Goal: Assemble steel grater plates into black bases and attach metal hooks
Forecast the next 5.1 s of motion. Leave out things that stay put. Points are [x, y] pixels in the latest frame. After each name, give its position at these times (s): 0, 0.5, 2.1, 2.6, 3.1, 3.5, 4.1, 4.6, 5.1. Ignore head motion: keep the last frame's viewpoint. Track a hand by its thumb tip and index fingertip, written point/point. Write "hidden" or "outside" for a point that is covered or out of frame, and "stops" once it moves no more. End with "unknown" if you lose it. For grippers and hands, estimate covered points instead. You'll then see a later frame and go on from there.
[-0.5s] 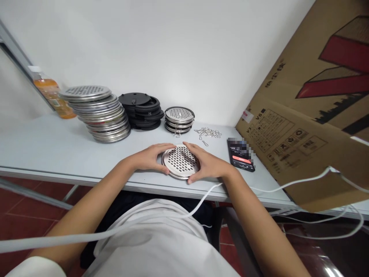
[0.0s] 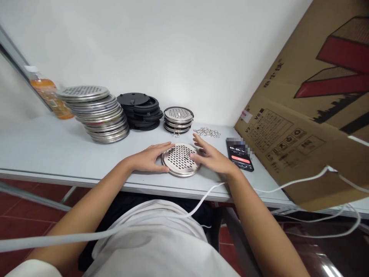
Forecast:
round perforated steel grater plate: [181, 159] [178, 156] [170, 153] [170, 153] [170, 153] [170, 153] [170, 155] [167, 158] [160, 156]
round black plastic base: [133, 99] [133, 99] [133, 97] [132, 91] [194, 120] [203, 145] [207, 140] [207, 139] [203, 142]
left hand: [169, 171]/[175, 145] [163, 150]/[169, 153] [151, 104]/[139, 93] [153, 96]/[137, 83] [183, 144]/[203, 107] [181, 165]/[189, 137] [168, 166]/[165, 142] [159, 163]/[159, 145] [162, 166]/[159, 148]
right hand: [190, 159]/[192, 134] [193, 151]/[192, 149] [190, 154]/[187, 155] [190, 155]/[186, 157] [228, 125]/[213, 126] [214, 136]/[211, 129] [218, 136]/[215, 132] stops

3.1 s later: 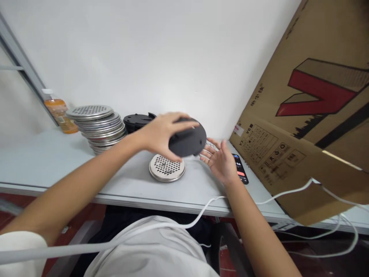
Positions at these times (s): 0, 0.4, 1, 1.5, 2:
round perforated steel grater plate: [167, 166] [167, 166] [167, 168] [164, 171] [158, 169]
round black plastic base: [187, 138] [197, 159] [201, 153] [201, 153] [198, 155]
left hand: [178, 158]/[196, 125] [177, 178]/[184, 151] [165, 179]/[163, 155] [156, 176]/[157, 158] [159, 179]/[157, 161]
right hand: [219, 140]/[206, 140] [208, 150]/[205, 143] [212, 149]/[209, 146] stops

